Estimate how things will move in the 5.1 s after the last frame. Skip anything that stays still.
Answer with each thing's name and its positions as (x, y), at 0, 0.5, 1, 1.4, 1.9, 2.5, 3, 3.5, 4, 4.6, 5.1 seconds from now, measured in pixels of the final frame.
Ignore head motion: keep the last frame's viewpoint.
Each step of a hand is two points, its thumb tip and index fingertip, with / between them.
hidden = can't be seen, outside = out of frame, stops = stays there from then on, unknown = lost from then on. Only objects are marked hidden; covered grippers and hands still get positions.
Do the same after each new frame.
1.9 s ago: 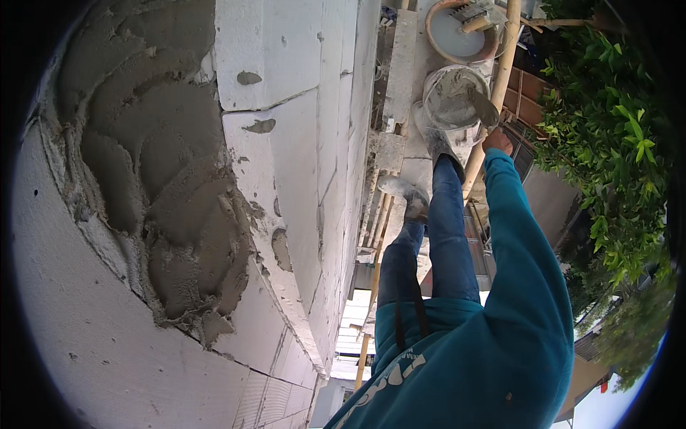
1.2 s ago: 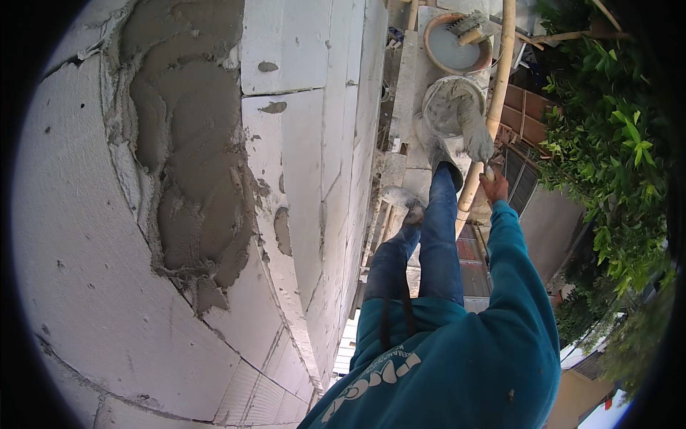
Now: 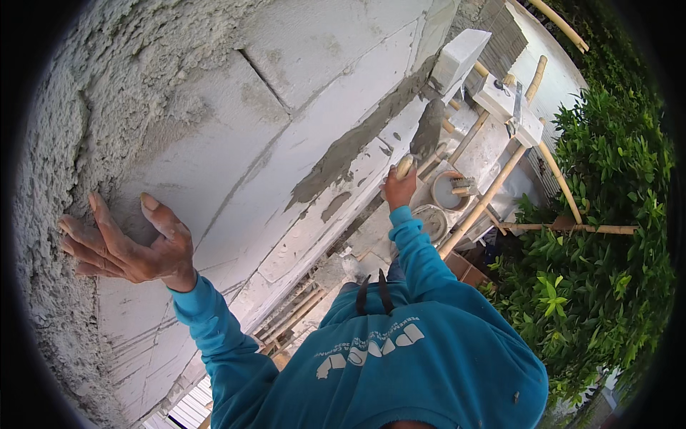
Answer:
pointed trowel with wooden handle: (424, 137) (421, 125) (425, 122) (394, 160) (358, 201) (335, 229) (355, 246) (374, 179) (361, 210) (432, 242) (425, 244)
left hand: (146, 189)/(98, 194) (142, 199)/(97, 201) (137, 206)/(91, 204) (142, 193)/(102, 192) (145, 187)/(113, 182) (147, 184)/(119, 175) (144, 186)/(116, 176) (145, 196)/(109, 184) (135, 189)/(100, 181) (109, 224)/(71, 221) (133, 170)/(99, 161)
right hand: (392, 168)/(405, 163) (418, 146)/(418, 149) (451, 130)/(445, 139) (426, 173)/(422, 184) (377, 224)/(375, 231) (342, 263)/(345, 258) (374, 281)/(378, 270) (361, 226)/(376, 212) (377, 249)/(379, 228) (431, 263)/(434, 264) (428, 265)/(432, 266)

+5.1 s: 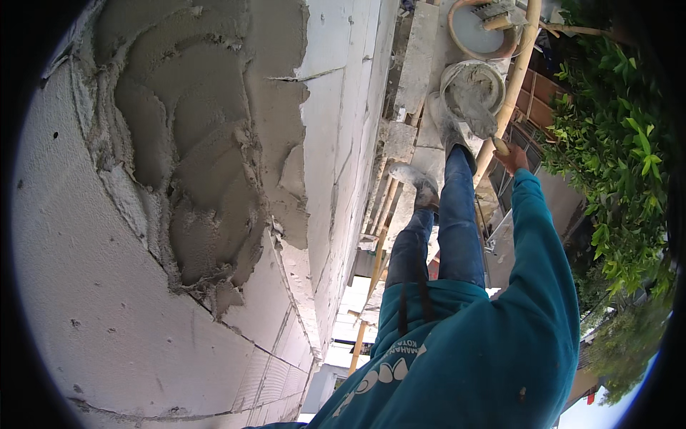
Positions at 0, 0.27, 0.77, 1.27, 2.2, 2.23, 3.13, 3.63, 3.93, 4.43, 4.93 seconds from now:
pointed trowel with wooden handle: (480, 120) (491, 124) (511, 144) (508, 94) hidden hidden hidden outside hidden hidden hidden
right hand: (495, 153)/(501, 147) (503, 168)/(509, 162) (515, 194)/(518, 194) (523, 195)/(529, 185) unknown

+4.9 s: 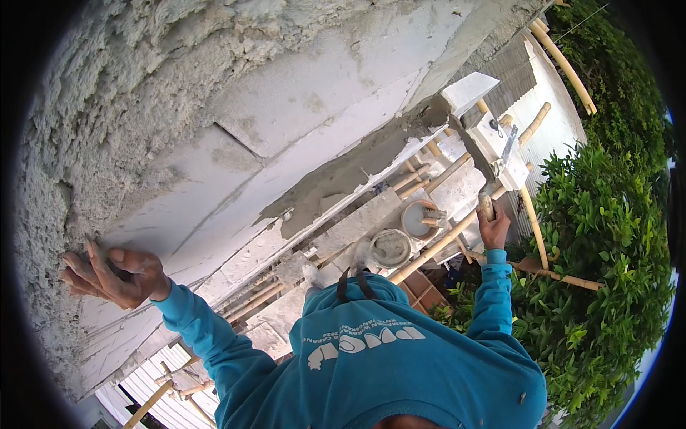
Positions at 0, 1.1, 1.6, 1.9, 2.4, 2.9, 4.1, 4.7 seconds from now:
pointed trowel with wooden handle: (476, 159) (458, 173) (406, 152) (429, 167) (425, 163) (393, 255) (384, 249) (384, 249)
rectangular notched trowel: (434, 218) (434, 218) (434, 218) (434, 218) (434, 218) (434, 218) (434, 218) (436, 242)
left hand: (113, 256)/(88, 235) (106, 261)/(83, 241) (106, 242)/(84, 224) (107, 256)/(80, 237) (109, 251)/(82, 236) (215, 248)/(173, 231) (294, 289)/(293, 280) (296, 290)/(294, 283)
right hand: (478, 207)/(488, 200) (444, 212)/(447, 214) (372, 174)/(368, 182) (387, 199)/(383, 197) (362, 167)/(377, 172) (370, 264)/(370, 270) (429, 232)/(431, 226) (431, 244)/(436, 240)

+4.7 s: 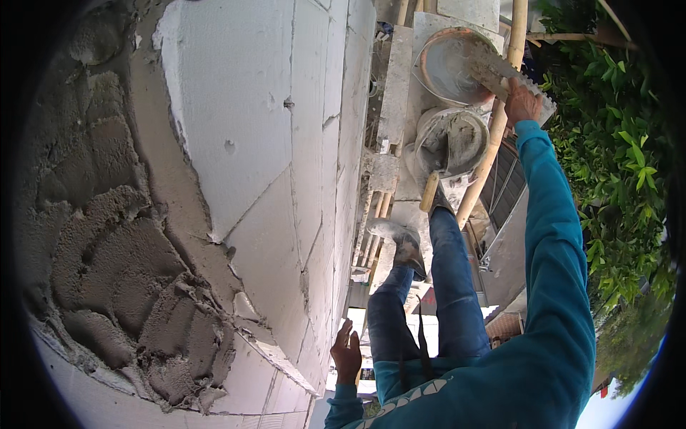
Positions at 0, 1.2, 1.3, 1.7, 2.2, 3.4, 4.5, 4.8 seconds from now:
rectangular notched trowel: (512, 86) hidden hidden (91, 132) (156, 289) (229, 361) hidden (76, 56)
left hand: (354, 334)/(350, 322) (359, 357)/(356, 348) (358, 358)/(355, 349) (347, 357)/(346, 349) (339, 358)/(337, 351) (327, 354)/(325, 349) (335, 359)/(335, 352) (350, 355)/(347, 348)

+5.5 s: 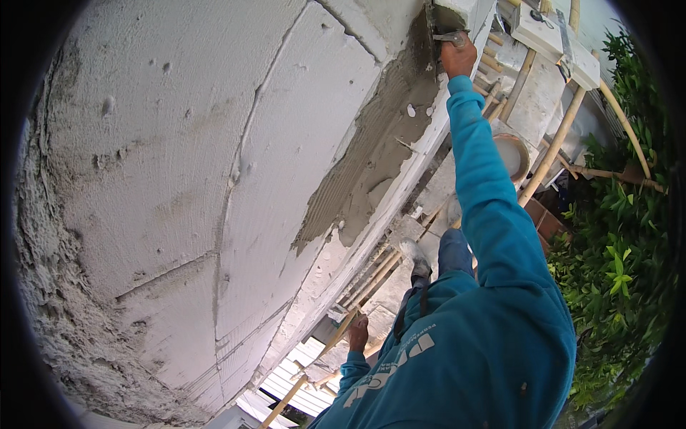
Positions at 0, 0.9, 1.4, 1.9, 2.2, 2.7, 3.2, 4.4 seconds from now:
rectangular notched trowel: (433, 35) (408, 82) (379, 119) (342, 178) (325, 209) (370, 229) (518, 218) (476, 105)
left hand: (365, 318)/(364, 315) (349, 314)/(350, 312) (342, 317)/(342, 313) (338, 319)/(337, 314) (338, 319)/(336, 316) (348, 309)/(348, 305) (412, 148)/(405, 130) (419, 122)/(409, 115)
right hand: (448, 36)/(450, 32) (418, 84)/(419, 75) (391, 128)/(394, 125) (357, 183)/(361, 171) (337, 211)/(342, 205) (378, 231)/(378, 223) (512, 217)/(503, 204) (479, 98)/(481, 91)

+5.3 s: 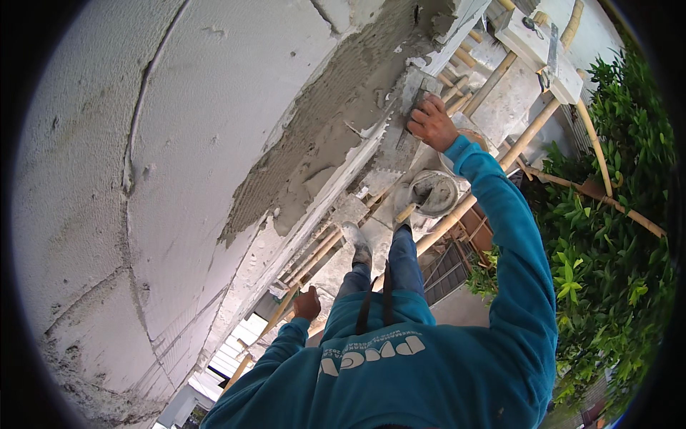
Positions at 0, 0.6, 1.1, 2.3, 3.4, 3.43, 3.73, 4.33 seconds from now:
rectangular notched trowel: (407, 118) (414, 203) (459, 201) (436, 99) (344, 204) (344, 209) (331, 224) (303, 239)
thin metal nail: (353, 130) (368, 127) hidden (320, 306) (304, 307) (303, 308) (298, 303) (290, 295)
left hand: (317, 296)/(314, 293) (374, 132)/(371, 122) (384, 96)/(379, 93) (318, 308)/(314, 310) (301, 310)/(299, 312) (300, 311)/(298, 312) (296, 307)/(294, 308) (290, 302)/(287, 302)
right hand: (416, 130)/(412, 126) (431, 206)/(437, 197) (469, 208)/(476, 199) (449, 92)/(453, 77) (356, 198)/(360, 181) (353, 201)/(358, 185) (338, 216)/(344, 201) (318, 237)/(319, 226)

